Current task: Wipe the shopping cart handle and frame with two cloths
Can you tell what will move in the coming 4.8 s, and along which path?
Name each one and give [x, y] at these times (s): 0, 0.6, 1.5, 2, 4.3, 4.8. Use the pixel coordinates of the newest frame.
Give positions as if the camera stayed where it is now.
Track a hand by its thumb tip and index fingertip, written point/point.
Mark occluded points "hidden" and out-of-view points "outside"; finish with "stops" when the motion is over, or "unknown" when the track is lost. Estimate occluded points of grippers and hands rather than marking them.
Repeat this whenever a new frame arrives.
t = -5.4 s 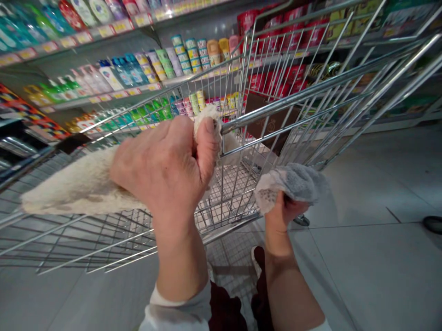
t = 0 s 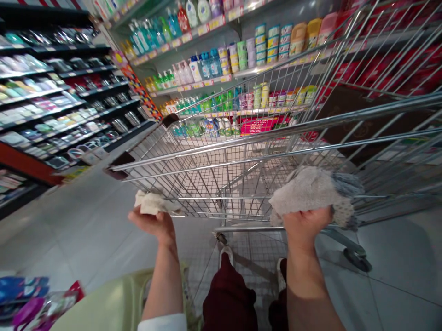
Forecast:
cream patterned cloth: hidden [193, 196] [209, 214] [232, 220] [258, 239] [258, 240]
gray cloth: [314, 192] [318, 193] [328, 193] [279, 208] [259, 202] [257, 203]
right hand: [287, 196]/[296, 194] [288, 196]/[296, 195] [297, 198]/[298, 197] [266, 213]/[265, 208] [255, 212]/[256, 211] [252, 213]/[252, 208]

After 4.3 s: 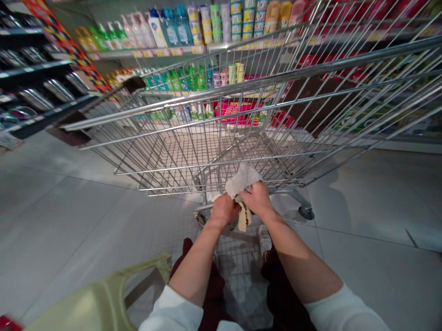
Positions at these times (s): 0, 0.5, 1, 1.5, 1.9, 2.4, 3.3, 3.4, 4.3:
cream patterned cloth: [242, 213] [242, 214] [242, 213] [240, 207] [241, 198] [237, 199] [241, 200] stops
gray cloth: [242, 178] [241, 180] [246, 180] [251, 180] [254, 174] [253, 179] [256, 186] [257, 180] [269, 175]
left hand: [235, 204]/[235, 196] [235, 201]/[237, 197] [236, 200]/[235, 192] [236, 196]/[233, 177] [235, 187]/[234, 175] [233, 189]/[234, 179] [239, 186]/[236, 181] stops

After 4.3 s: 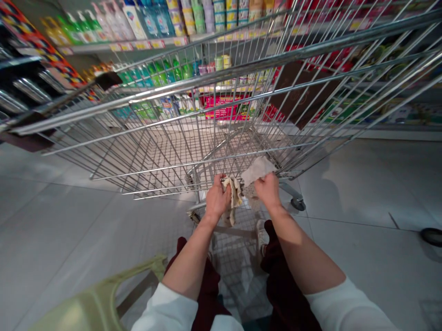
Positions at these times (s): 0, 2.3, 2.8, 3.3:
cream patterned cloth: [233, 195] [228, 196] [225, 189] [224, 191]
gray cloth: [258, 170] [242, 171] [259, 169] hidden
left hand: [229, 184]/[226, 177] [220, 179]/[215, 172] stops
right hand: [255, 176]/[252, 180] [232, 182]/[226, 180] [250, 170]/[244, 165] unknown

